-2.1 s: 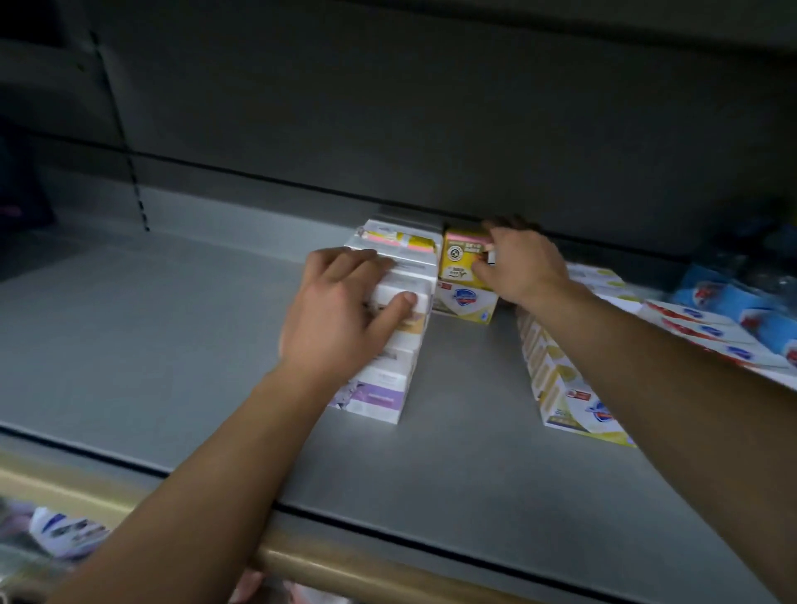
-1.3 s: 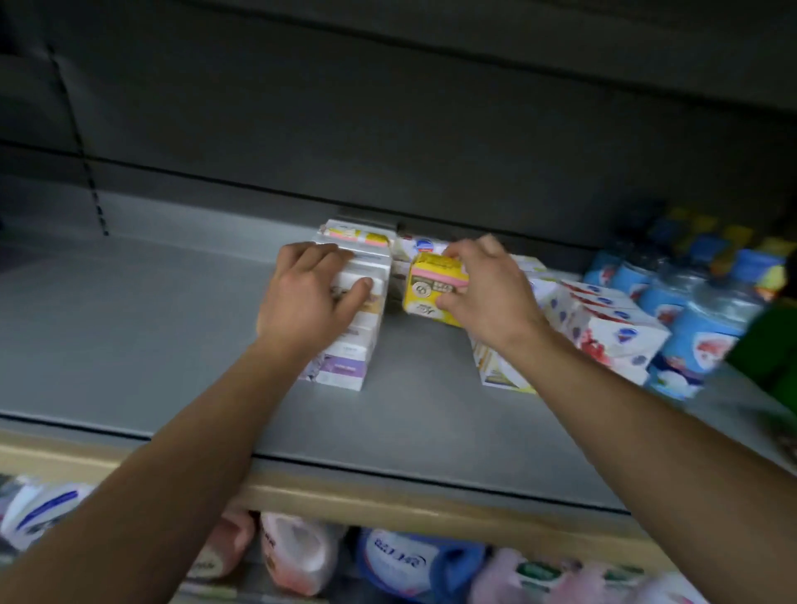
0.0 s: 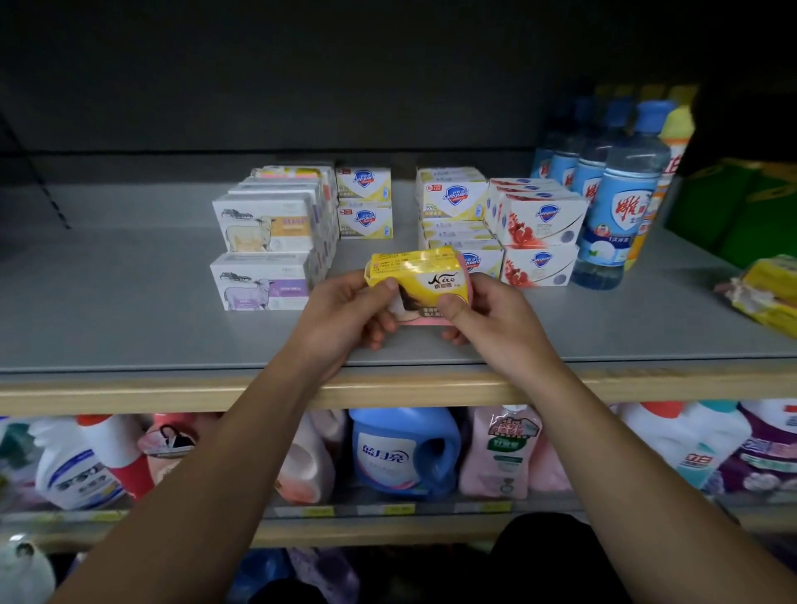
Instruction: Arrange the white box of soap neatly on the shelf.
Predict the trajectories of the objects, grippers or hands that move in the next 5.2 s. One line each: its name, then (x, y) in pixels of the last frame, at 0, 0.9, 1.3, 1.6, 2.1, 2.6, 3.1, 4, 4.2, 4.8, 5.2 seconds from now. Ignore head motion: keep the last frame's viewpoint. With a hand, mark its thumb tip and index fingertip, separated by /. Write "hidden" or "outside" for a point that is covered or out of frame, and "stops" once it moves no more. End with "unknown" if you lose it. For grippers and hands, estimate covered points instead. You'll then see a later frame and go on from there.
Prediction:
yellow and pink soap pack: (418, 285) (437, 287) (627, 303) (740, 298) outside outside (790, 249) stops
white and yellow Safeguard soap box: (365, 220) (365, 220) (365, 220) (365, 220) (365, 220) (365, 220) (365, 220) (365, 220) (357, 216) (361, 218) (374, 259)
left hand: (394, 278)/(394, 301) (411, 285)/(412, 279) (604, 298)/(621, 260) (708, 292)/(714, 239) (653, 323)/(627, 291) (653, 338)/(629, 309) (598, 316)/(593, 295) (271, 270)/(262, 262) (269, 271)/(263, 260) (269, 267)/(265, 259) (295, 265)/(284, 241)
right hand: (439, 295)/(440, 298) (460, 295)/(466, 263) (680, 263)/(627, 280) (761, 308)/(745, 292) outside outside (770, 247)/(795, 205) (345, 227)/(357, 198) (337, 223)/(355, 205) (367, 222)/(369, 188) (371, 257)/(370, 223)

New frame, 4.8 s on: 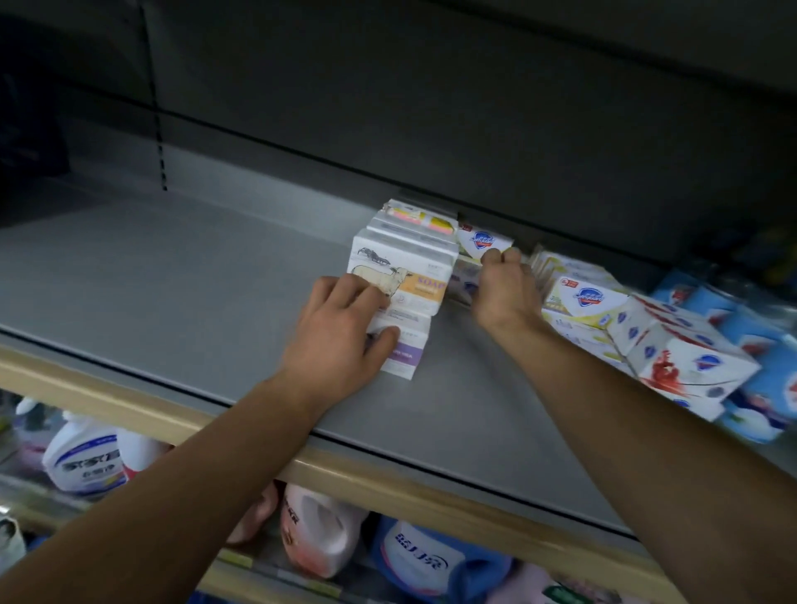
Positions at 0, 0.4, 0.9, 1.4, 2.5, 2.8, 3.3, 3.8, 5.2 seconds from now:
white and yellow Safeguard soap box: (467, 281) (497, 349) (531, 398) (555, 415) (546, 411) (559, 434) (575, 429) (596, 294) (590, 311)
left hand: (390, 327)/(380, 309) (436, 345)/(422, 308) (515, 386)/(507, 366) (547, 400)/(525, 403) (521, 423)/(539, 373) (537, 445)/(531, 404) (535, 429)/(530, 411) (519, 416)/(498, 378) (559, 269)/(553, 246)
right hand: (480, 292)/(492, 258) (511, 357)/(518, 318) (559, 462)/(576, 379) (635, 411)/(580, 426) (566, 450)/(582, 405) (571, 445)/(577, 402) (588, 441)/(588, 387) (606, 299)/(617, 264) (558, 372)/(565, 343)

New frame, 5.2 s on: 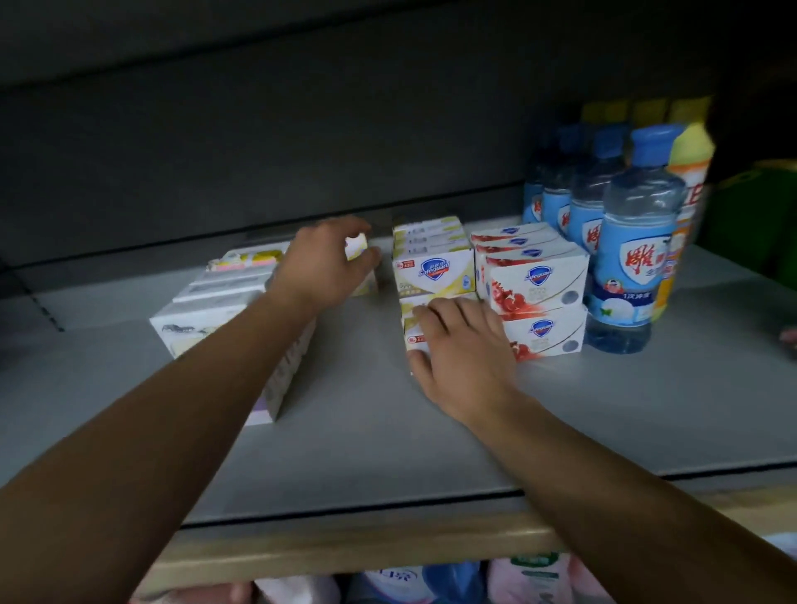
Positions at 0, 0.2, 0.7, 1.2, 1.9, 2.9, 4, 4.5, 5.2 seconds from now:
white and yellow Safeguard soap box: (355, 247) (348, 248) (351, 246) (368, 304) (383, 381) (373, 375) (372, 382) (378, 405) (439, 284)
left hand: (374, 249)/(367, 228) (364, 246)/(352, 238) (356, 243)/(345, 214) (356, 287)/(350, 261) (327, 408)/(336, 366) (321, 399)/(332, 369) (328, 397)/(334, 381) (354, 411)/(348, 377) (408, 283)/(415, 256)
right hand: (417, 348)/(423, 314) (417, 348)/(426, 318) (420, 348)/(427, 320) (413, 348)/(414, 309) (379, 397)/(386, 382) (395, 415)/(391, 350) (400, 413)/(393, 361) (413, 372)/(414, 344) (503, 285)/(509, 245)

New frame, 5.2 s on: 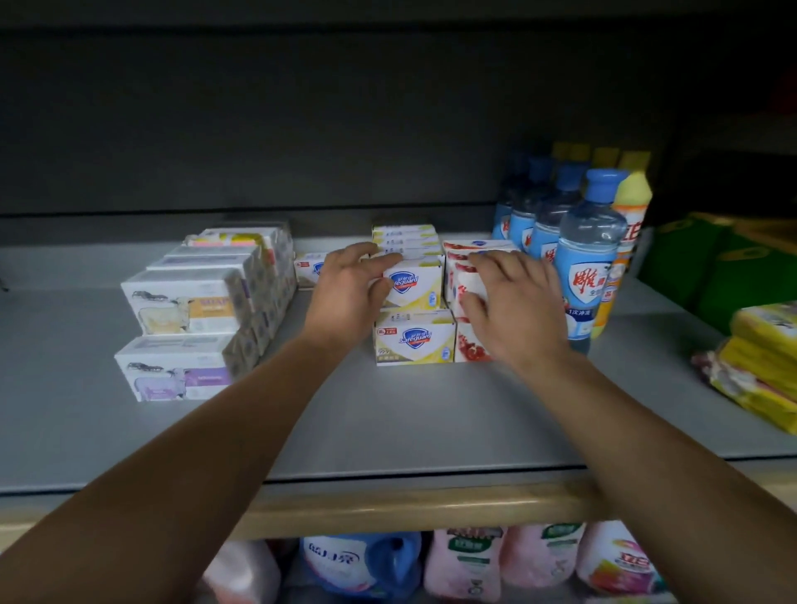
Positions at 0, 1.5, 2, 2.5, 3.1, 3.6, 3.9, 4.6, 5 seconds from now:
white and yellow Safeguard soap box: (311, 269) (334, 254) (336, 263) (313, 346) (346, 380) (349, 378) (316, 396) (340, 405) (339, 383)
left hand: (383, 278)/(392, 254) (349, 262)/(337, 246) (342, 252)/(322, 238) (327, 311)/(328, 314) (295, 387)/(311, 369) (302, 369)/(319, 356) (296, 371)/(306, 363) (315, 413)/(308, 363) (315, 374)/(311, 346)
right hand: (468, 289)/(478, 254) (419, 280)/(419, 252) (412, 283)/(415, 248) (353, 374)/(334, 277) (386, 351)/(377, 386) (391, 354)/(381, 389) (346, 417)/(351, 351) (385, 400)/(379, 358) (411, 346)/(420, 310)

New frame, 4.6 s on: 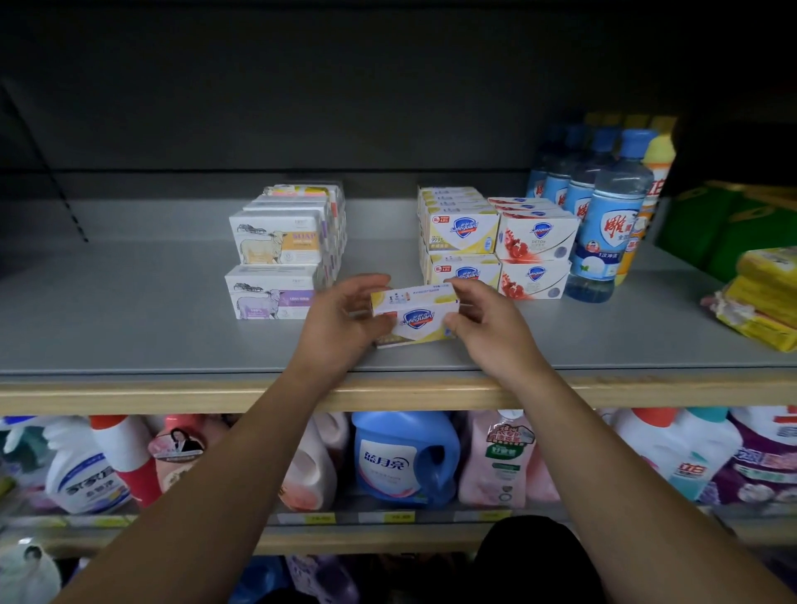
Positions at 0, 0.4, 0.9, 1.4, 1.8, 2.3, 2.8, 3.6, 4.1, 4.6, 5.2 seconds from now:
white and yellow Safeguard soap box: (416, 315) (414, 299) (467, 238) stops
white and purple soap box: (271, 295) (271, 295) (271, 295) (271, 295) (271, 295) (271, 295) (271, 295) (276, 307) (272, 301) (323, 294) (364, 286)
left hand: (395, 321)/(391, 280) (394, 292)/(387, 272) (442, 237)/(446, 218) (460, 240)/(452, 210) (460, 238)/(451, 208) (460, 237)/(451, 205) (291, 268)/(286, 254) (247, 299)/(246, 275) (225, 273)/(250, 309) (302, 293)/(301, 253) (276, 229)/(261, 199)
right hand: (448, 317)/(442, 284) (474, 270)/(479, 243) (526, 236)/(526, 207) (534, 231)/(525, 205) (538, 231)/(528, 203) (534, 234)/(527, 203) (378, 260)/(374, 234) (312, 294)/(303, 273) (298, 294)/(301, 284) (337, 300)/(332, 259) (371, 304)/(370, 260)

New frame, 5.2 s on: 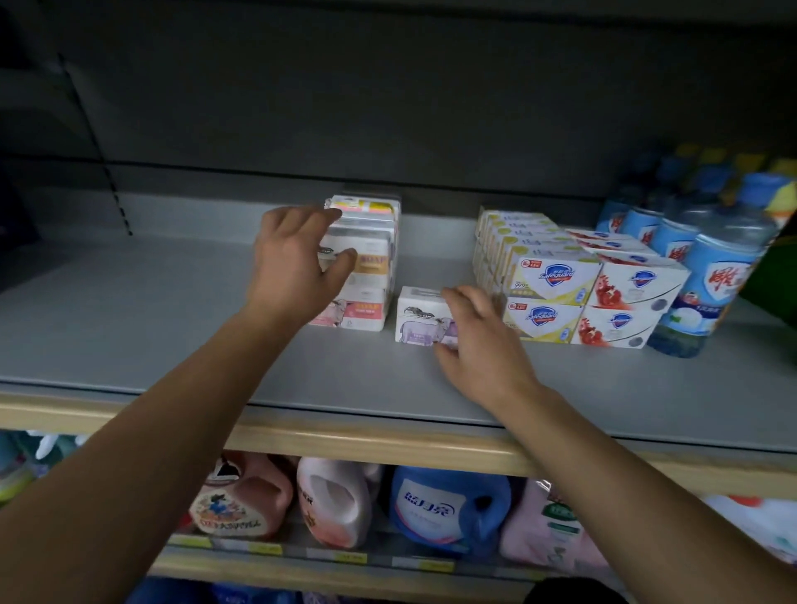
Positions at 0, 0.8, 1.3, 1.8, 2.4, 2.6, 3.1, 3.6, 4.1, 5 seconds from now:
white and purple soap box: (433, 320) (432, 258) (439, 248) (438, 246) (451, 253) stops
white and orange soap box: (349, 259) (349, 259) (349, 259) (349, 259) (346, 260) (356, 263) (420, 328) (419, 333) (417, 328) (431, 335)
left hand: (346, 251)/(332, 216) (348, 268)/(326, 225) (347, 268)/(327, 228) (343, 266)/(318, 215) (322, 265)/(309, 223) (332, 264)/(321, 214) (371, 301)/(373, 334) (381, 324)/(376, 310) (384, 346)/(383, 298) (345, 300)/(336, 274)
right hand: (439, 341)/(440, 291) (417, 272)/(440, 240) (423, 255)/(453, 225) (420, 262)/(439, 227) (372, 273)/(374, 235) (376, 284)/(387, 235) (446, 318)/(443, 341) (445, 361)/(445, 293) (448, 357)/(443, 320) (436, 360)/(432, 309)

